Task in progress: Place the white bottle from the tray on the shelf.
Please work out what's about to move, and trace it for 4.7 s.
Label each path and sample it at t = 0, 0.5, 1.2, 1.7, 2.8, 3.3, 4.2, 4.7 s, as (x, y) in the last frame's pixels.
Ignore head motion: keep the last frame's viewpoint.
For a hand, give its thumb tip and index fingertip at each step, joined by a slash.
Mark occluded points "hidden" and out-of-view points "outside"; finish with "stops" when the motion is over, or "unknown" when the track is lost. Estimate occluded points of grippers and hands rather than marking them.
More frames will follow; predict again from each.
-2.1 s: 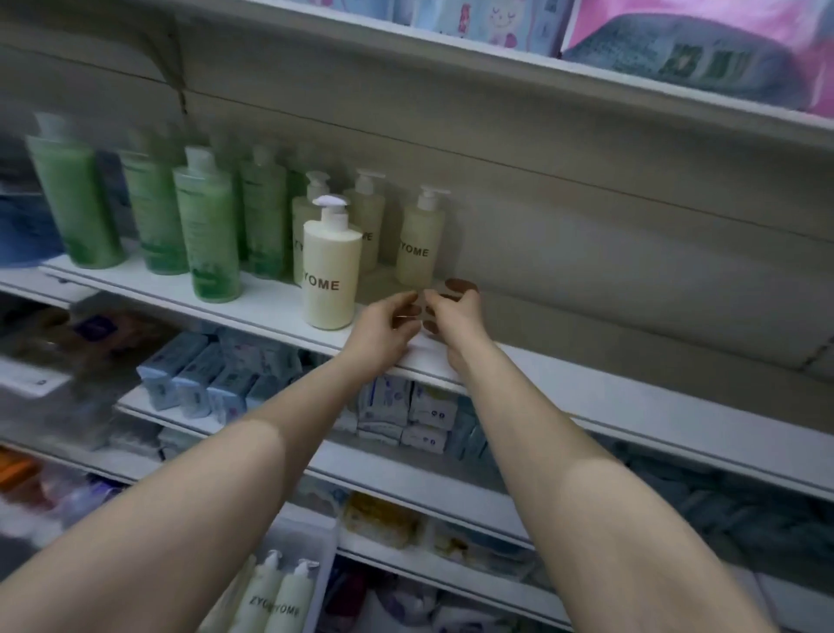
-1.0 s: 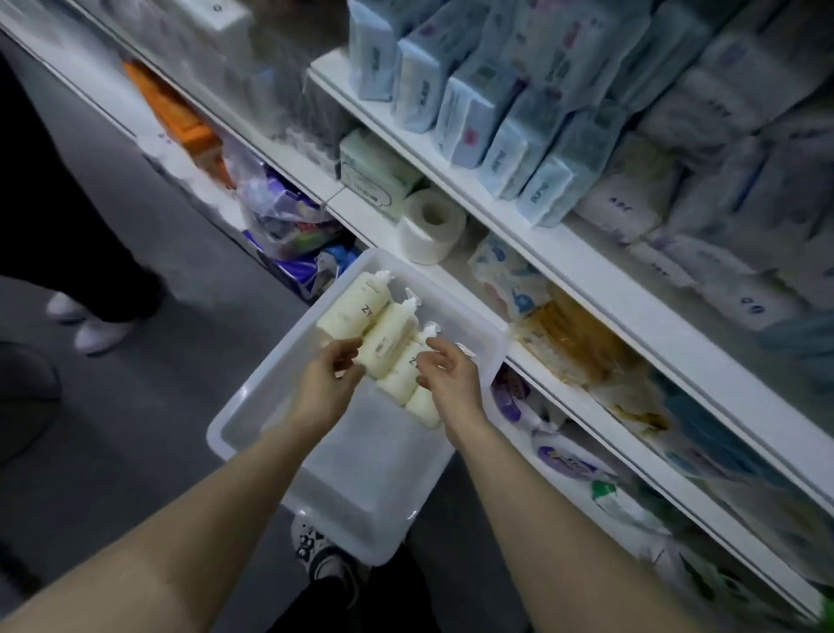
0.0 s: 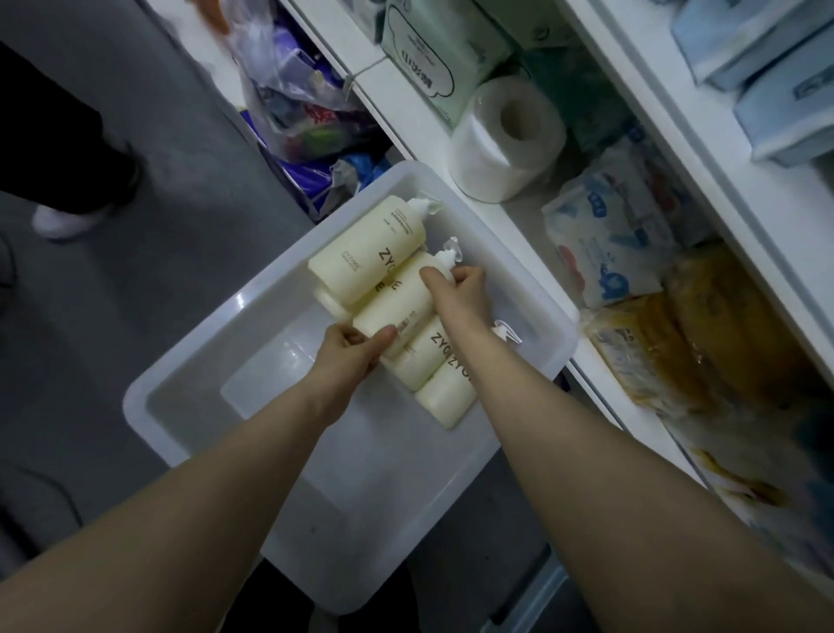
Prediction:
cream ZYOME pump bottle: (403, 304) (397, 344) (568, 412) hidden hidden hidden hidden hidden
left hand: (399, 326)/(378, 326) (402, 390)/(361, 347) outside/(512, 410) unknown
right hand: (421, 270)/(446, 277) (409, 317)/(445, 311) (758, 415)/(768, 296) unknown

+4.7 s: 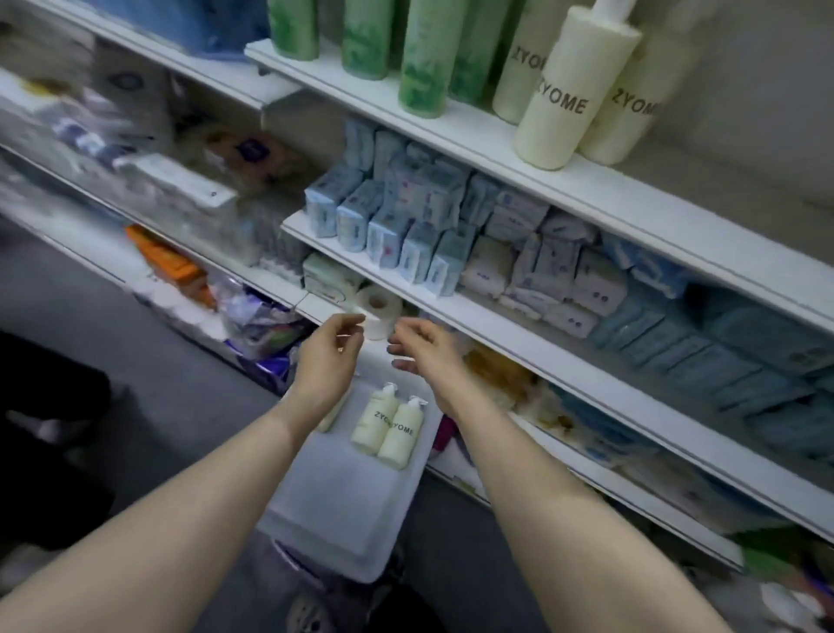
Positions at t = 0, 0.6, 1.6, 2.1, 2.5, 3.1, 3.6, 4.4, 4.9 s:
cream ZYOME pump bottle: (332, 388) (332, 388) (339, 390) (354, 398) (372, 385) (543, 269) (671, 157) (666, 147) (670, 148)
left hand: (357, 335)/(363, 322) (321, 419)/(305, 393) (349, 398)/(334, 395) (368, 420)/(356, 407) (382, 425)/(378, 394) (561, 320)/(533, 260) (687, 204)/(676, 136) (662, 194)/(667, 126) (566, 221)/(571, 180)
right hand: (396, 326)/(392, 328) (354, 403)/(357, 399) (354, 375)/(346, 385) (362, 373)/(355, 386) (381, 354)/(377, 364) (550, 237)/(557, 228) (695, 112)/(718, 104) (676, 123)/(718, 106) (629, 209)/(649, 190)

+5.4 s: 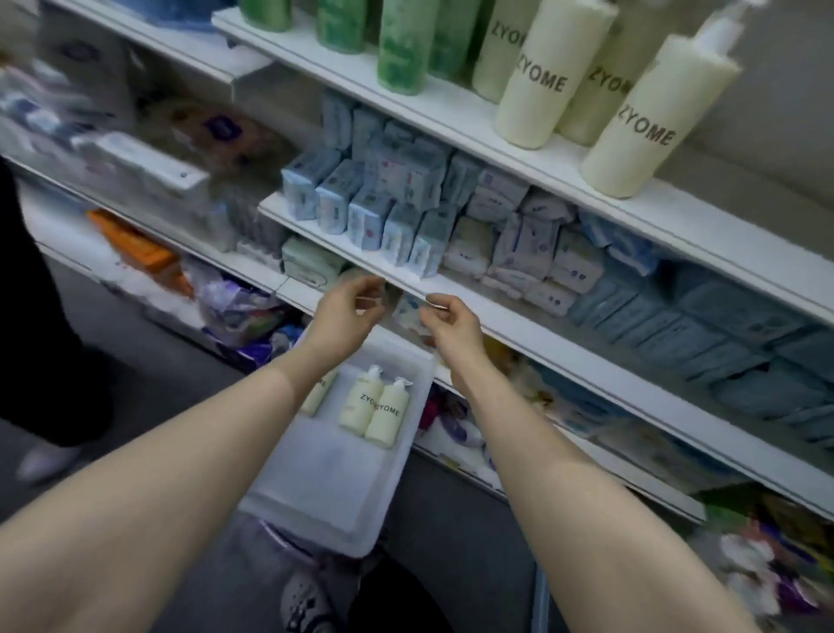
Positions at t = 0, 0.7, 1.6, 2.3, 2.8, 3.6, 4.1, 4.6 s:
cream ZYOME pump bottle: (319, 390) (319, 390) (320, 387) (330, 397) (391, 382) (727, 291) (785, 163) (727, 128)
left hand: (381, 310)/(383, 285) (309, 406)/(290, 383) (326, 400)/(301, 387) (338, 417)/(316, 400) (405, 427)/(377, 389) (758, 358)/(706, 288) (823, 207)/(776, 159) (737, 164)/(716, 118)
right hand: (423, 312)/(426, 301) (337, 379)/(341, 375) (315, 367)/(324, 379) (338, 369)/(336, 376) (402, 350)/(397, 354) (797, 255)/(757, 255) outside (766, 101)/(780, 81)

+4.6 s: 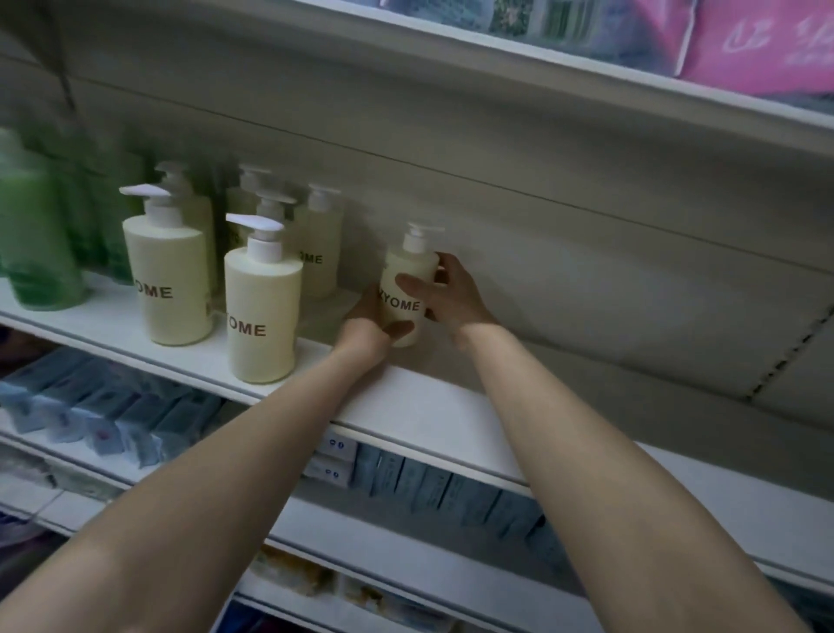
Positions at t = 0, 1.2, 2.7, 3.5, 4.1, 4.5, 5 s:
cream ZYOME pump bottle: (405, 295) (396, 271) hidden hidden hidden hidden hidden
left hand: (413, 326)/(391, 289) (379, 311)/(380, 295) outside outside outside outside outside
right hand: (398, 278)/(421, 259) (408, 301)/(401, 303) outside outside/(156, 605) outside/(114, 616) outside outside

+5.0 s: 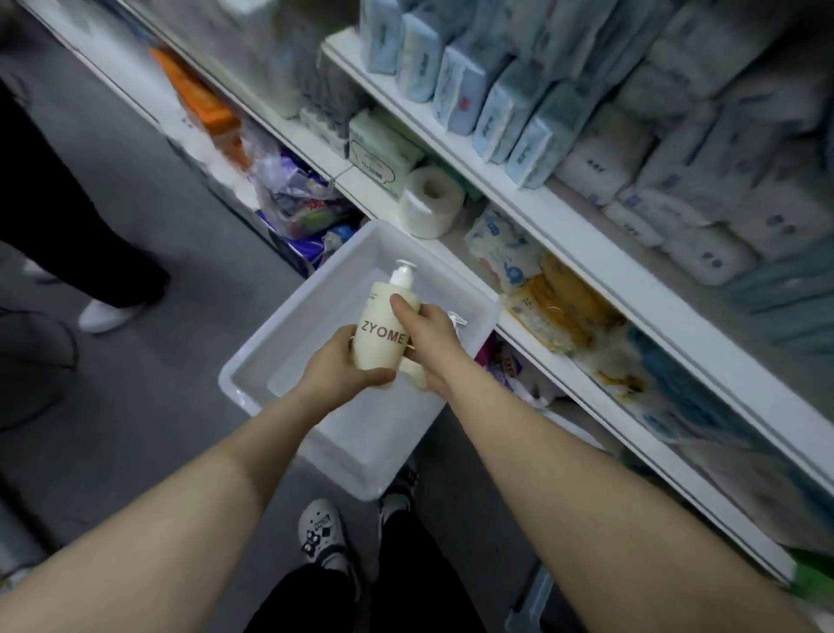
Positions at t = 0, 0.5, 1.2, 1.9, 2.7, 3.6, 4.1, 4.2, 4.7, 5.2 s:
cream ZYOME pump bottle: (384, 330) (503, 329) hidden outside outside outside stops
left hand: (396, 373)/(370, 331) (505, 393)/(476, 314) outside outside outside outside (501, 282)/(523, 249) (441, 309)/(461, 280) (392, 368)/(396, 348) (415, 370)/(403, 347)
right hand: (386, 296)/(391, 308) (524, 269)/(520, 275) unknown

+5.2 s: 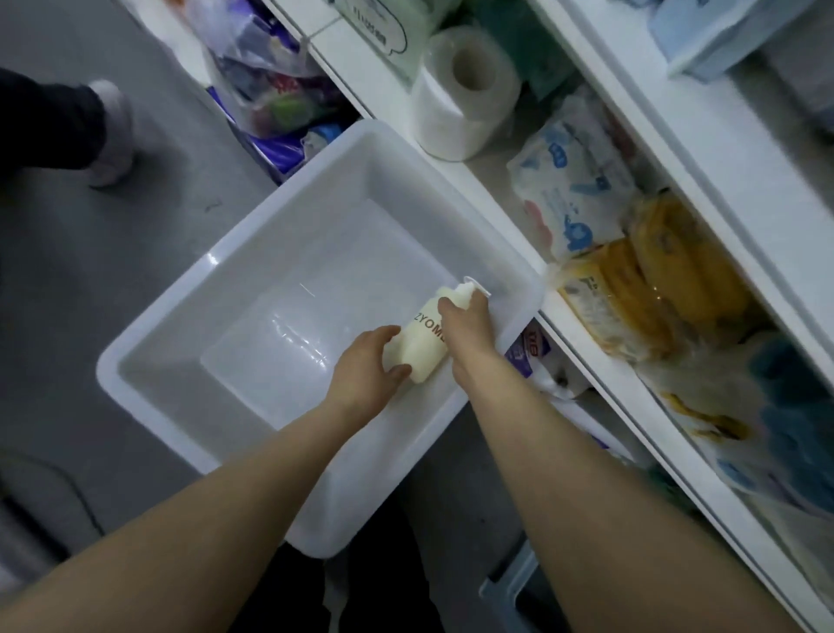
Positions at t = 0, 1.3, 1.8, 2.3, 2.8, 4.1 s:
cream ZYOME pump bottle: (427, 334) (399, 377) (712, 603) hidden hidden hidden
left hand: (408, 366)/(395, 327) (408, 455)/(388, 392) outside unknown
right hand: (441, 301)/(460, 278) (391, 368)/(416, 355) outside/(809, 502) unknown

